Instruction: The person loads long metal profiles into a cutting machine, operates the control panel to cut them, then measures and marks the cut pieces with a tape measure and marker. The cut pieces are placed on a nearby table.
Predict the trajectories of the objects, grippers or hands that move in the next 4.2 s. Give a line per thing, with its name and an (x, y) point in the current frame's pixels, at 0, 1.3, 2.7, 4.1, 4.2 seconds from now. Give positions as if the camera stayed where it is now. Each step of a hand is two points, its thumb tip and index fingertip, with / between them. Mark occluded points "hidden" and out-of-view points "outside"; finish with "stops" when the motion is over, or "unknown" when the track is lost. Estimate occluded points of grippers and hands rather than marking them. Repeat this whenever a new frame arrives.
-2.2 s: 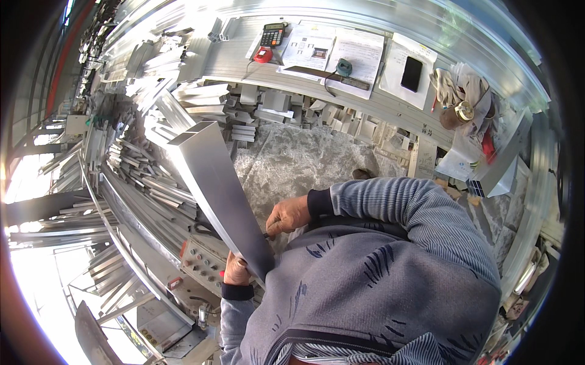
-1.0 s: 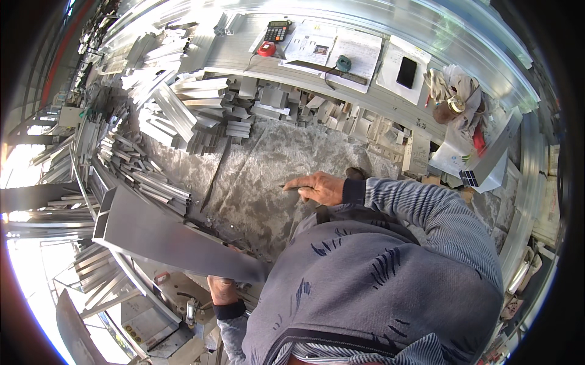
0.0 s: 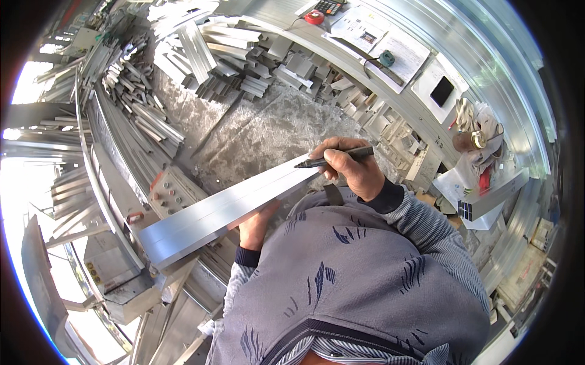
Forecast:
short aluminium profile pair: (233, 208) (235, 229) (235, 225) (235, 216) (234, 216)
black marker pen: (336, 157) (288, 180) (300, 187) (302, 171) (302, 171)
left hand: (275, 206)/(270, 197) (268, 186)/(268, 170) (283, 190)/(285, 178) (293, 193)/(289, 183) (293, 193)/(288, 183)
right hand: (325, 155)/(311, 155) (282, 182)/(275, 178) (294, 188)/(287, 187) (291, 171)/(289, 173) (291, 171)/(288, 173)

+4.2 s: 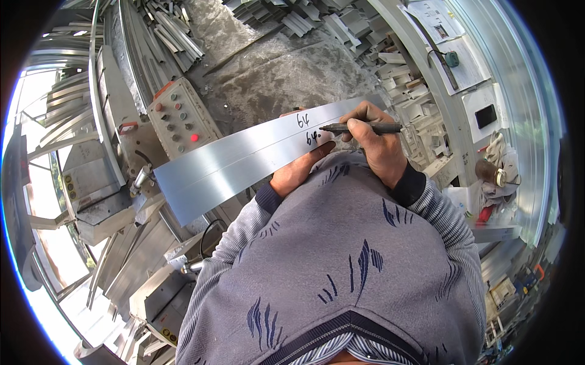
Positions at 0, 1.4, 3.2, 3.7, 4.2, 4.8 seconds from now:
short aluminium profile pair: (263, 153) (369, 122) (489, 234) (494, 239) stops
black marker pen: (362, 129) (411, 233) (454, 229) (454, 259) (469, 200) (348, 146)
left hand: (331, 147)/(327, 134) (342, 110)/(352, 87) (444, 162)/(442, 156) (436, 166)/(433, 166) (416, 169)/(421, 162) (317, 153)/(325, 150)
right hand: (350, 124)/(344, 124) (390, 231)/(411, 217) (462, 224)/(455, 225) (458, 255)/(459, 255) (469, 199)/(466, 191) (344, 143)/(345, 145)

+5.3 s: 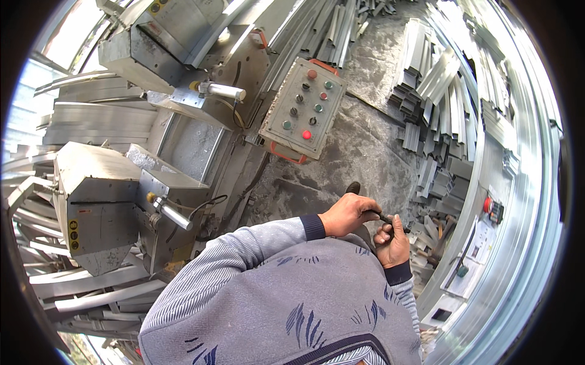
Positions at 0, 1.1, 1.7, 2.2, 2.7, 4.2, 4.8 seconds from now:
black marker pen: (384, 219) (371, 141) (361, 177) (353, 174) (340, 163) (331, 151) (324, 150)
long aluminium profile pair: (224, 18) (224, 18) outside outside outside (144, 71) (187, 13)
left hand: (375, 218)/(378, 210) (198, 82)/(190, 85) (203, 71)/(195, 73) (189, 97)/(182, 101) (165, 154)/(160, 155) (172, 133)/(163, 124) (164, 164)/(151, 151)
right hand: (399, 216)/(389, 218) (378, 145)/(373, 148) (368, 184)/(365, 189) (359, 181)/(358, 186) (345, 169)/(345, 174) (343, 153)/(345, 161) (335, 162)/(336, 167)

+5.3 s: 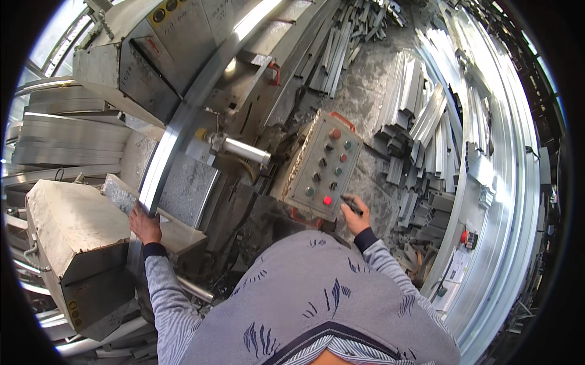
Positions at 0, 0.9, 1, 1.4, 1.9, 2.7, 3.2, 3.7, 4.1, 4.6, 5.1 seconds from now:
black marker pen: (352, 205) (335, 166) (335, 166) (337, 168) (338, 176) (336, 162) (336, 162) hidden hidden hidden hidden
long aluminium profile pair: (224, 55) (196, 93) (191, 101) (189, 100) (209, 69) (219, 13) stops
left hand: (155, 216)/(136, 201) (162, 203)/(143, 198) (162, 203)/(143, 197) (159, 199)/(140, 193) (158, 205)/(141, 196) (279, 157)/(270, 139) (326, 104)/(322, 91) (344, 61)/(339, 55) (362, 72)/(358, 69) (334, 61)/(326, 64) (366, 32)/(360, 34)
right hand: (343, 206)/(344, 199) (346, 161)/(343, 143) (347, 163)/(344, 143) (349, 162)/(348, 141) (353, 179)/(355, 160) (388, 218)/(388, 212) (397, 215)/(397, 211) (418, 182)/(417, 179) (413, 145)/(412, 145) (417, 82)/(416, 83) (428, 88)/(428, 90)

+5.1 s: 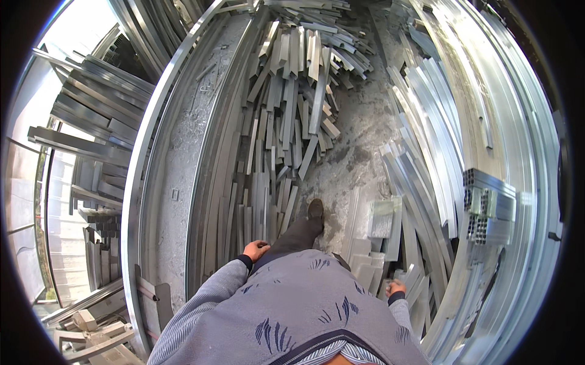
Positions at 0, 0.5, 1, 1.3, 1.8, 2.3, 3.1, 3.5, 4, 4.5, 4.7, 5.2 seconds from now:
roller support bracket: (249, 7) (249, 7) (249, 7) (249, 7) (249, 7) (249, 7) (249, 7) outside outside (239, 19) (232, 32) (225, 28)
left hand: (269, 247)/(265, 243) (286, 174)/(280, 174) (317, 151)/(316, 163) (323, 146)/(322, 153) (327, 122)/(325, 129) (322, 37)/(319, 42) (267, 13)/(263, 14) (249, 0)/(249, 3) outside/(247, 1) (262, 10)/(256, 11) (258, 16)/(252, 18) (221, 25)/(223, 33)
right hand: (390, 283)/(394, 278) (390, 220)/(388, 219) (422, 107)/(421, 104) (435, 168)/(431, 165) (421, 128)/(419, 129) (361, 35)/(359, 35) (266, 15)/(265, 13) (252, 16)/(256, 11) (252, 21)/(255, 15) (237, 44)/(239, 38) (231, 56)/(234, 50) (243, 33)/(245, 36)

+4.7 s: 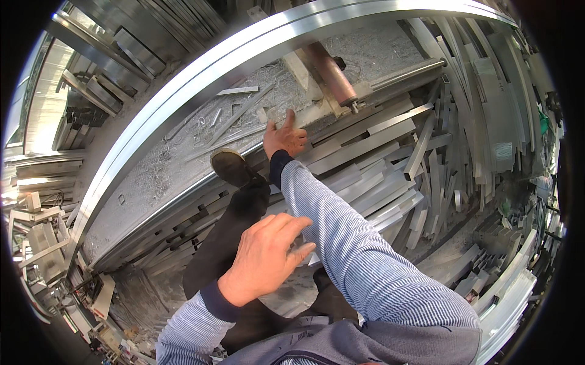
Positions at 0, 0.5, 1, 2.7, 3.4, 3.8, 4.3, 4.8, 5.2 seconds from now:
roller support bracket: (324, 82) (291, 100) (286, 90) (277, 88) (287, 79) (301, 75) (301, 70) (281, 84) (279, 84)
left hand: (311, 248)/(307, 225) (272, 99)/(277, 103) (303, 76)/(291, 74) (306, 78)/(278, 82) (312, 74)/(287, 84) (315, 73)/(285, 81) (317, 77)/(285, 79) (310, 76)/(288, 87) (309, 77)/(297, 89)
right hand: (273, 125)/(293, 111) (328, 120)/(332, 115) (302, 81)/(306, 81) (312, 86)/(302, 73) (324, 81)/(317, 71) (346, 65)/(337, 68) (351, 64)/(343, 63) (316, 85)/(310, 72) (304, 71)/(310, 84)

